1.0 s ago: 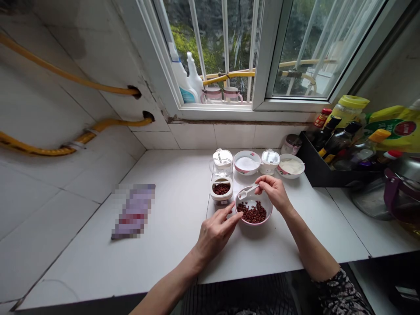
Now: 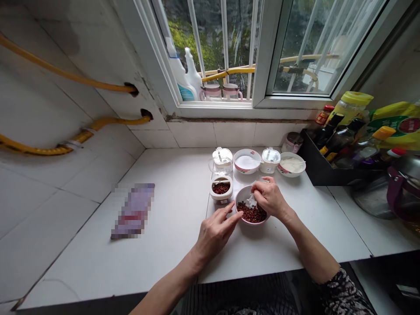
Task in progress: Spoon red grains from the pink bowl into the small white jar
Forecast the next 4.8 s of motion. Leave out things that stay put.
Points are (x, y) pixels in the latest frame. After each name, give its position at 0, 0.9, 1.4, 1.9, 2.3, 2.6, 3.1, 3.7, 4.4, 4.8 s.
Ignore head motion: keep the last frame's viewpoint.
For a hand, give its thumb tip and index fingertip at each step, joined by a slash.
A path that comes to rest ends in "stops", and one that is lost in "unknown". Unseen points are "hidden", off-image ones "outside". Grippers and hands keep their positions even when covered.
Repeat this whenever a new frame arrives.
small white plastic spoon: (252, 196) (252, 194) (251, 193) (230, 184) (253, 193) (249, 196) (251, 193) (231, 186) (249, 195) (251, 193)
right hand: (255, 190)/(252, 196) (260, 186)/(255, 188) (260, 184)/(256, 186) (241, 188)/(233, 191) (259, 185)/(255, 190) (254, 190)/(249, 193) (259, 184)/(256, 186) (242, 189)/(233, 191) (255, 189)/(250, 193) (259, 184)/(256, 186)

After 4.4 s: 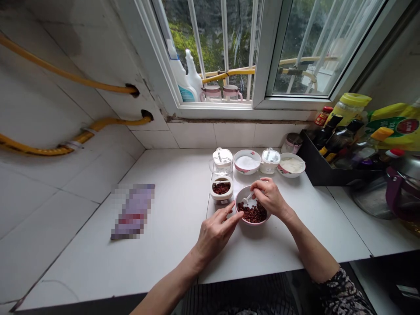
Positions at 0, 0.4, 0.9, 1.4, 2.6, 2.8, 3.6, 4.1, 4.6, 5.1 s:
small white plastic spoon: (249, 195) (251, 193) (245, 185) (246, 185) (249, 199) (248, 199) (249, 188) (237, 184) (251, 195) (250, 195)
right hand: (256, 190)/(251, 194) (260, 184)/(256, 187) (256, 178)/(253, 180) (257, 183)/(250, 185) (255, 191)/(251, 196) (255, 192)/(251, 196) (258, 180)/(256, 182) (251, 186)/(243, 189) (254, 191)/(248, 195) (257, 189)/(253, 192)

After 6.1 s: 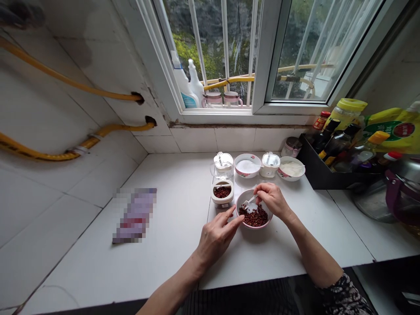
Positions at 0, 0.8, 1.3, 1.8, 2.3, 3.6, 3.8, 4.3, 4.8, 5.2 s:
small white plastic spoon: (251, 199) (251, 198) (250, 195) (235, 190) (249, 202) (236, 188) (255, 192) (250, 200) stops
right hand: (259, 193)/(255, 197) (258, 192)/(253, 197) (258, 187)/(255, 189) (248, 192)/(240, 194) (254, 195)/(249, 201) (246, 190)/(239, 192) (261, 186)/(256, 190) (257, 192)/(253, 197) (259, 191)/(254, 195) (258, 189)/(255, 191)

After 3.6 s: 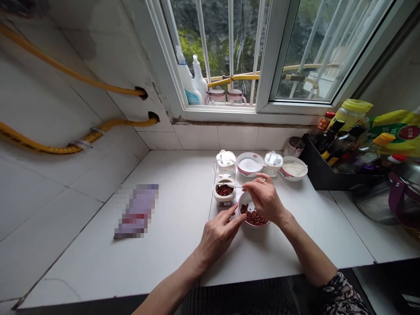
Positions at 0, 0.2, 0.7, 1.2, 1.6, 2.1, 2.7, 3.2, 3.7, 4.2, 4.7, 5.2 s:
small white plastic spoon: (239, 186) (257, 191) (252, 199) (254, 197) (253, 196) (240, 185) (256, 196) (251, 198) (254, 196) (254, 193) (237, 188) (257, 195)
right hand: (250, 189)/(242, 191) (263, 185)/(259, 189) (259, 191)/(255, 196) (261, 190)/(256, 194) (261, 188)/(258, 190) (249, 184)/(244, 185) (263, 189)/(258, 193) (255, 193)/(253, 196) (259, 189)/(258, 193) (260, 184)/(260, 186) (246, 189)/(241, 192) (261, 190)/(258, 194)

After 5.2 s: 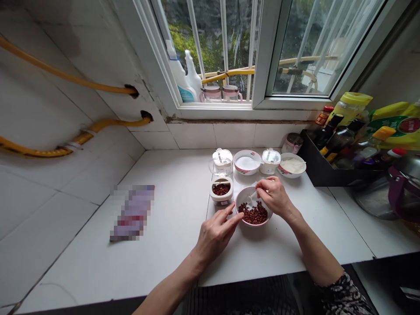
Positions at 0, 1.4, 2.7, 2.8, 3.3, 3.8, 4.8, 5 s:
small white plastic spoon: (254, 193) (235, 186) (249, 197) (250, 196) (250, 187) (239, 184) (251, 195) (255, 193)
right hand: (259, 188)/(255, 193) (242, 185)/(239, 186) (256, 189)/(254, 194) (258, 188)/(256, 192) (258, 180)/(258, 181) (250, 185)/(245, 187) (258, 188)/(257, 190) (262, 187)/(258, 190)

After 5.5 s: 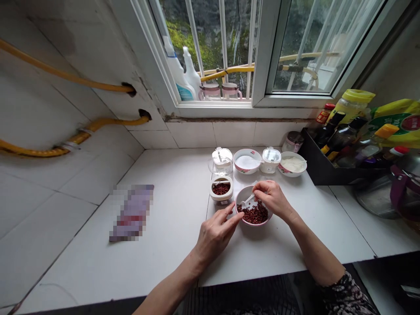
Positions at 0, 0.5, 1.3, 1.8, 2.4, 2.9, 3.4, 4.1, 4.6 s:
small white plastic spoon: (249, 199) (251, 195) (243, 183) (256, 188) (251, 199) (252, 194) (251, 192) (233, 186) (251, 197)
right hand: (255, 191)/(254, 196) (259, 188)/(256, 190) (253, 179)/(252, 180) (262, 182)/(258, 185) (258, 190)/(255, 195) (261, 188)/(257, 190) (261, 184)/(259, 185) (244, 187)/(237, 191) (255, 190)/(251, 194)

